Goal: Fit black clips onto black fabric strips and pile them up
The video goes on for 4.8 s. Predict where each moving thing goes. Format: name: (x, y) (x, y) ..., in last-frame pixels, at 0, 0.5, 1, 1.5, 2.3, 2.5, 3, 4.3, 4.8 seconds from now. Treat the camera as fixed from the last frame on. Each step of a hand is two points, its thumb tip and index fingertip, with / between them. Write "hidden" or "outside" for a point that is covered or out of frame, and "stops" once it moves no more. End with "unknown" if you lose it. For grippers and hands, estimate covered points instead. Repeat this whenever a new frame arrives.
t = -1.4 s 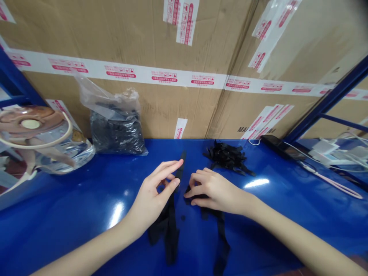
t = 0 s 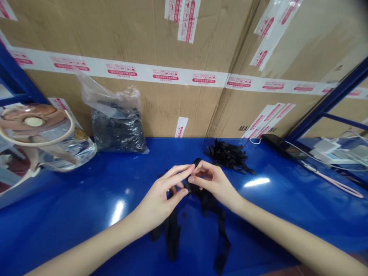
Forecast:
black fabric strip: (190, 176) (191, 175) (209, 153) (204, 157) (191, 179) (190, 180) (189, 176) (224, 146) hidden
black fabric strip: hidden hidden hidden hidden hidden hidden hidden (173, 220) (180, 206)
left hand: (185, 189)/(197, 168) (188, 191)/(199, 170) (188, 201)/(189, 197) (181, 213)/(178, 216) (184, 179)/(183, 185) (187, 183)/(185, 189) (189, 184)/(186, 185) (166, 220)/(186, 227) (179, 202)/(179, 210)
right hand: (189, 180)/(193, 178) (189, 181)/(189, 181) (207, 156)/(211, 163) (202, 161)/(207, 166) (190, 184)/(195, 188) (188, 186)/(194, 189) (189, 182)/(192, 184) (227, 144)/(222, 143) (199, 201)/(195, 200)

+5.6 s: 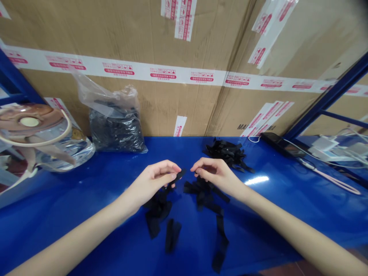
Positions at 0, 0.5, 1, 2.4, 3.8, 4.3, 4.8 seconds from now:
black fabric strip: (175, 179) (179, 184) (182, 180) (192, 176) (187, 177) stops
left hand: (180, 176)/(180, 174) (179, 174)/(180, 166) (187, 185)/(187, 177) (188, 187)/(200, 175) (168, 185)/(168, 189) (180, 182)/(182, 189) (180, 180)/(182, 186)
right hand: (196, 171)/(192, 173) (186, 187)/(185, 186) (191, 178)/(192, 178) (186, 179)/(188, 179) (186, 183)/(191, 185) (184, 187)/(191, 189) (189, 184)/(190, 188)

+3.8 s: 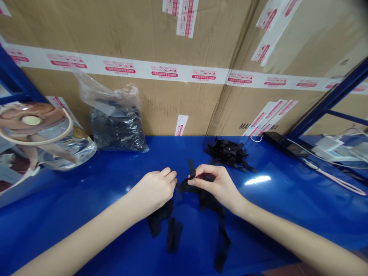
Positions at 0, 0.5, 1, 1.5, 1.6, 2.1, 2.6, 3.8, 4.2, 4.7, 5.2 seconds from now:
black fabric strip: (189, 176) (188, 178) (188, 177) (224, 141) (227, 145) hidden hidden hidden hidden hidden hidden
black fabric strip: hidden hidden hidden (159, 203) (159, 203) (157, 205) (156, 207) (176, 174) (180, 174) (183, 177) (186, 177)
left hand: (170, 185)/(169, 188) (182, 182)/(184, 189) (181, 180)/(184, 186) (170, 174)/(167, 179) (166, 182)/(163, 185) (155, 230)/(163, 213) (153, 223)/(162, 213) (177, 177)/(181, 169) (178, 183)/(188, 170) (181, 187)/(190, 172) (185, 188)/(193, 178)
right hand: (188, 183)/(193, 185) (186, 186)/(194, 188) (191, 184)/(192, 188) (229, 144)/(226, 143) (234, 143)/(230, 143) (194, 184)/(191, 182) (195, 190)/(195, 191) (193, 187)/(190, 185) (193, 198)/(188, 188) (191, 188)/(192, 189) (189, 183)/(190, 180)

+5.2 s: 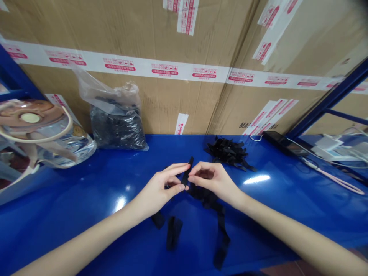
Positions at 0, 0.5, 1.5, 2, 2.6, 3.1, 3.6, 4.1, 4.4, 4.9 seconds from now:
black fabric strip: (186, 176) (189, 176) (196, 165) (193, 169) (189, 178) (189, 177) (201, 156) (214, 150) hidden hidden
black fabric strip: (174, 232) (174, 232) (174, 232) (174, 232) (174, 232) (174, 232) (174, 232) (174, 232) (177, 234) (172, 221)
left hand: (186, 186)/(193, 177) (186, 187)/(197, 169) (166, 188)/(166, 191) (169, 182)/(166, 189) (182, 180)/(183, 187) (186, 180)/(183, 187) (184, 175)/(186, 173) (168, 256)/(174, 236) (169, 256)/(179, 238) (179, 242)/(180, 239)
right hand: (189, 181)/(190, 178) (187, 178)/(189, 176) (194, 168)/(200, 171) (191, 175)/(196, 175) (188, 184)/(194, 184) (188, 183)/(191, 184) (203, 160)/(205, 160) (215, 153)/(212, 153) (197, 185)/(199, 183) (199, 182)/(200, 182)

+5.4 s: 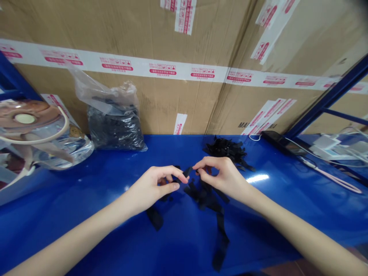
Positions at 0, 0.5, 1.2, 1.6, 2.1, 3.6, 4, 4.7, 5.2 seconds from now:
black fabric strip: (182, 177) (185, 177) (193, 172) (189, 187) (184, 209) (186, 178) (209, 147) hidden hidden
black fabric strip: hidden hidden hidden hidden hidden hidden (194, 191) (189, 188) (187, 187)
left hand: (181, 186)/(185, 185) (185, 188)/(195, 170) (171, 190)/(170, 195) (171, 199)/(169, 205) (167, 191)/(169, 194) (181, 181)/(181, 187) (181, 176)/(184, 183) (180, 188)/(184, 193) (213, 270)/(227, 254)
right hand: (202, 172)/(193, 171) (187, 180)/(189, 181) (192, 174)/(195, 172) (189, 191)/(189, 188) (183, 216)/(184, 211) (189, 184)/(192, 187) (213, 152)/(211, 152) (202, 171)/(199, 170) (194, 178)/(194, 180)

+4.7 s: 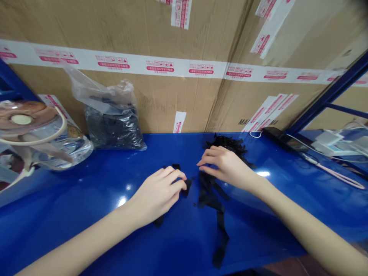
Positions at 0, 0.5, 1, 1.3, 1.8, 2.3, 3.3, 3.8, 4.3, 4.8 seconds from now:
black fabric strip: (221, 245) (222, 245) (207, 240) (199, 210) (183, 179) (186, 178) (192, 168) (191, 170) (186, 181) (186, 176)
left hand: (179, 187)/(183, 192) (212, 270)/(226, 253) (205, 249)/(208, 245) (195, 211)/(197, 212) (182, 183)/(192, 177) (183, 190)/(198, 174) (154, 179)/(160, 182) (159, 178)/(157, 186) (183, 178)/(184, 184) (184, 179)/(183, 182)
right hand: (201, 170)/(198, 168) (193, 177)/(193, 178) (191, 197)/(191, 199) (197, 166)/(201, 165) (191, 175)/(191, 173) (186, 178)/(192, 175) (191, 171)/(198, 173) (190, 173)/(197, 175) (185, 184)/(187, 184) (186, 180)/(190, 183)

